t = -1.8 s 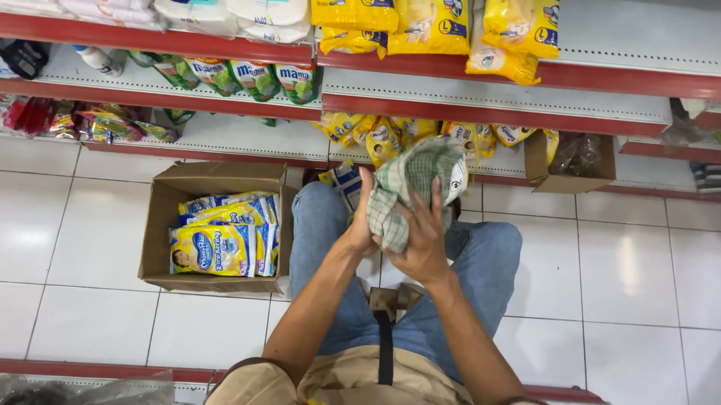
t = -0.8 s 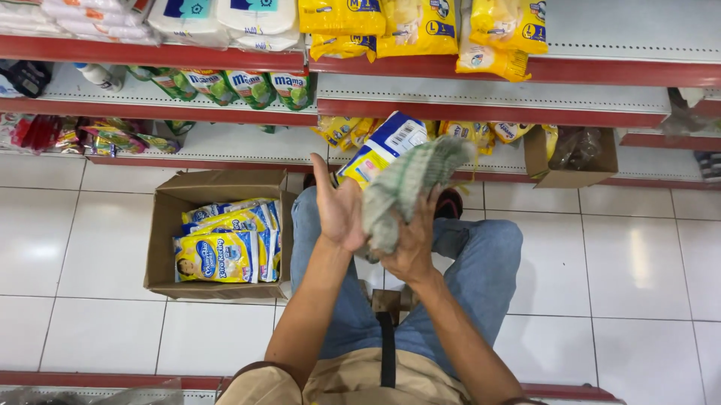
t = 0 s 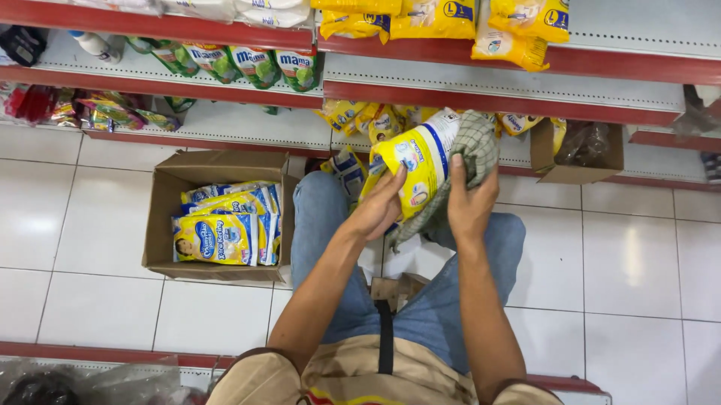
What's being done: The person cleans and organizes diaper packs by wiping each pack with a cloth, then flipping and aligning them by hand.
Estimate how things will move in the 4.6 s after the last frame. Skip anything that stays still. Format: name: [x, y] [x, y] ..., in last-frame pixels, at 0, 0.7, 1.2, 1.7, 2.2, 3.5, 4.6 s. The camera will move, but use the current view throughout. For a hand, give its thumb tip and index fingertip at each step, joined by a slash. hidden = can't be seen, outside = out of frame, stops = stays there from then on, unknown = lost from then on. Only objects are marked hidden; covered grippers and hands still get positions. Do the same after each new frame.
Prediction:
green checkered cloth: [471, 155] [446, 164] [461, 153] [464, 152] [507, 161] [470, 161] [457, 171]
yellow, white and blue diaper pack: [415, 163] [399, 152] [406, 154] [409, 162] [407, 156] [409, 180] [402, 170]
left hand: [394, 167]/[420, 159] [383, 157]/[407, 144] [370, 148]/[407, 138] [386, 159]/[417, 152] [363, 154]/[406, 143] [353, 161]/[409, 153] [334, 170]/[407, 155]
right hand: [454, 160]/[477, 145] [426, 185]/[450, 158] [443, 164]/[461, 142] [458, 161]/[478, 140] [494, 185]/[499, 167] [452, 169]/[475, 156] [445, 173]/[448, 169]

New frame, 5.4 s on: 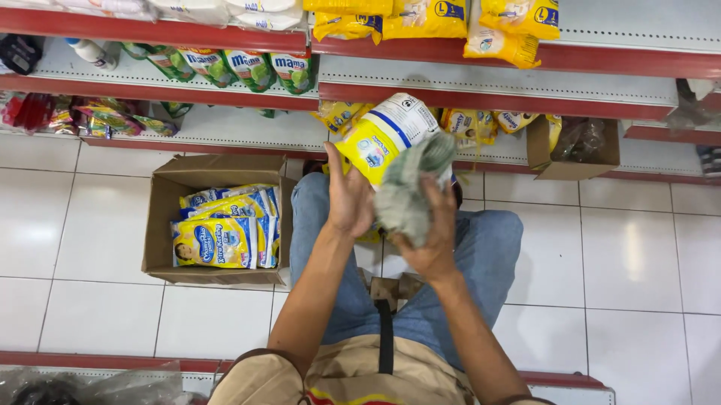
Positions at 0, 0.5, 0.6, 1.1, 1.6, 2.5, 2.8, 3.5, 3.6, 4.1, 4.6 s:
green checkered cloth: [410, 185] [398, 169] [414, 199] [420, 150] [463, 180] [399, 158] [460, 163] [408, 169] [384, 184] [397, 144] [449, 189]
yellow, white and blue diaper pack: [385, 141] [376, 140] [380, 139] [388, 166] [391, 159] [430, 156] [399, 175] [439, 166] [424, 155] [437, 155] [388, 162]
left hand: [326, 148]/[388, 133] [315, 154]/[384, 135] [288, 141]/[371, 119] [349, 164]/[403, 149] [306, 146]/[375, 128] [349, 164]/[412, 156] [328, 159]/[407, 152] [347, 165]/[407, 161] [351, 174]/[407, 171] [352, 171]/[409, 165] [302, 136]/[386, 129]
right hand: [388, 228]/[427, 181] [378, 209]/[406, 172] [386, 226]/[410, 192] [406, 162]/[445, 126] [439, 183]/[453, 170] [390, 214]/[419, 168] [444, 177]/[453, 157] [384, 229]/[405, 189] [373, 218]/[400, 171] [384, 204]/[403, 156] [428, 186]/[436, 178]

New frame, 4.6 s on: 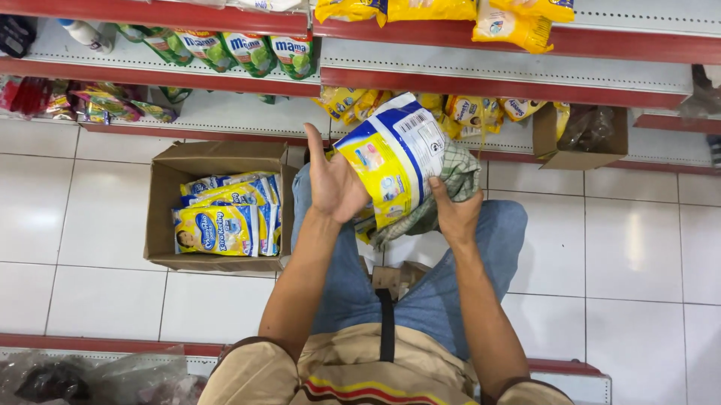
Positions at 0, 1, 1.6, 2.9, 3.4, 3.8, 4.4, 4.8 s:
green checkered cloth: [453, 182] [435, 185] [452, 180] [421, 149] [474, 155] [416, 162] [388, 154] [436, 154]
yellow, white and blue diaper pack: [392, 155] [393, 137] [394, 145] [376, 141] [400, 166] [380, 168] [436, 159] [398, 147]
left hand: [304, 128]/[390, 121] [319, 138]/[385, 119] [344, 135]/[387, 121] [340, 153]/[401, 140] [332, 149]/[397, 144] [345, 158]/[405, 154] [352, 169]/[413, 175] [314, 140]/[407, 131]
right hand: [432, 179]/[440, 171] [395, 223]/[411, 186] [443, 181]/[444, 163] [393, 187]/[435, 141] [449, 155]/[459, 140] [393, 211]/[418, 172] [389, 203]/[411, 155] [400, 213]/[426, 162]

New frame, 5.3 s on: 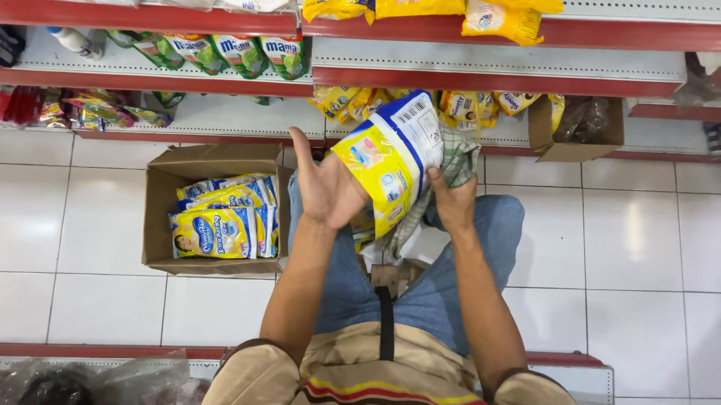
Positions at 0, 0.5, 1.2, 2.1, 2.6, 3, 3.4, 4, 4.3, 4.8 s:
green checkered cloth: [453, 163] [414, 135] [386, 131] [385, 153] [400, 150] [444, 181] [477, 152] [420, 157] [431, 144] [430, 143]
yellow, white and blue diaper pack: [392, 155] [389, 134] [430, 139] [399, 144] [363, 135] [386, 149] [410, 164] [391, 194] [399, 182] [395, 143]
left hand: [286, 130]/[383, 120] [341, 143]/[406, 134] [330, 147]/[383, 128] [335, 155]/[391, 139] [332, 158]/[393, 144] [302, 133]/[378, 123] [337, 160]/[401, 164] [349, 168]/[411, 170] [337, 162]/[417, 177] [312, 144]/[402, 136]
right hand: [430, 168]/[433, 154] [379, 200]/[414, 158] [364, 180]/[390, 127] [364, 228]/[375, 178] [370, 221]/[386, 168] [428, 175]/[434, 156] [469, 158]/[475, 145] [405, 177]/[423, 139] [421, 169]/[437, 136] [418, 172]/[434, 134]

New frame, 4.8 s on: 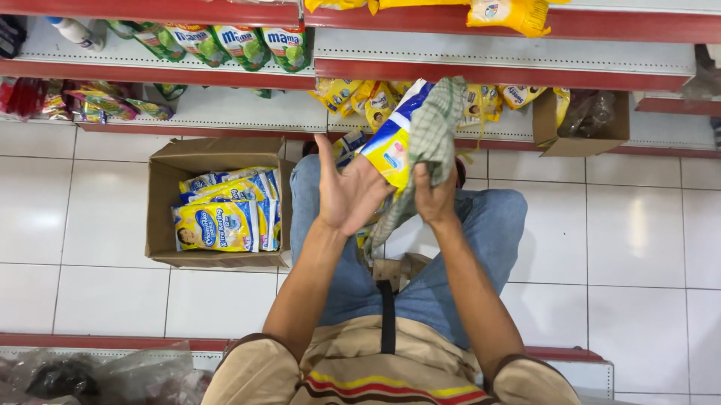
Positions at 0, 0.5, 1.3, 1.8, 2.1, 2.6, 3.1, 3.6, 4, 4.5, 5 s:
green checkered cloth: [433, 137] [455, 149] [424, 164] [443, 144] [446, 151] [413, 128] [426, 122] [462, 145] [396, 148] [409, 136] [443, 155]
yellow, white and blue diaper pack: [397, 137] [394, 154] [387, 125] [392, 134] [388, 152] [370, 127] [373, 133] [395, 162] [431, 137] [370, 158] [390, 173]
left hand: [313, 138]/[404, 130] [350, 149]/[391, 141] [345, 136]/[388, 123] [369, 135]/[392, 123] [340, 141]/[387, 132] [339, 145]/[392, 132] [345, 144]/[397, 134] [333, 146]/[383, 141] [335, 143]/[402, 140] [336, 145]/[401, 141] [350, 149]/[389, 141]
right hand: [420, 167]/[436, 128] [435, 150]/[454, 128] [390, 198]/[402, 168] [437, 150]/[434, 135] [437, 147]/[450, 128] [379, 188]/[393, 146] [387, 173]/[410, 132] [447, 144]/[453, 127] [358, 208]/[375, 165] [379, 185]/[400, 144] [428, 154]/[440, 138]

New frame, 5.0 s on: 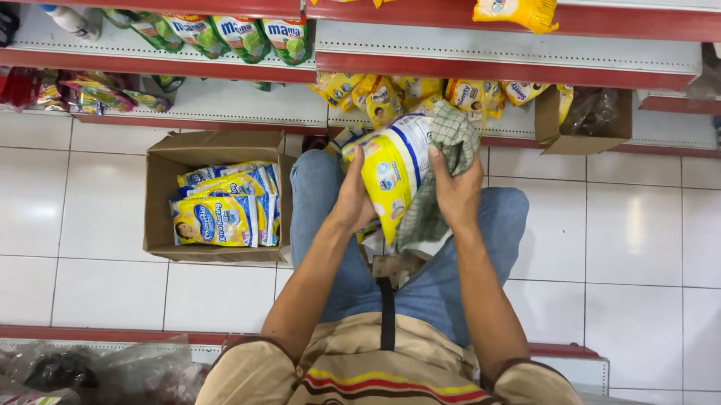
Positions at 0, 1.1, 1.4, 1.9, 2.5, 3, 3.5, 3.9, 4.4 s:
green checkered cloth: [448, 152] [417, 158] [412, 160] [508, 211] [490, 230] [487, 202] [491, 244] [483, 241] [471, 236]
yellow, white and blue diaper pack: [394, 169] [378, 134] [390, 114] [408, 152] [416, 156] [419, 190] [401, 181] [431, 219] [477, 130]
left hand: [355, 143]/[394, 136] [340, 120]/[375, 108] [350, 113]/[386, 98] [339, 104]/[375, 90] [353, 106]/[392, 100] [367, 132]/[407, 137] [351, 128]/[388, 132] [387, 151]/[424, 163] [364, 175]/[371, 184]
right hand: [434, 150]/[445, 135] [389, 198]/[405, 161] [372, 203]/[390, 169] [554, 202]/[558, 185] [469, 241]/[487, 204] [473, 246]/[474, 207] [520, 302]/[518, 261] [467, 224]/[466, 195] [506, 141]/[497, 133]

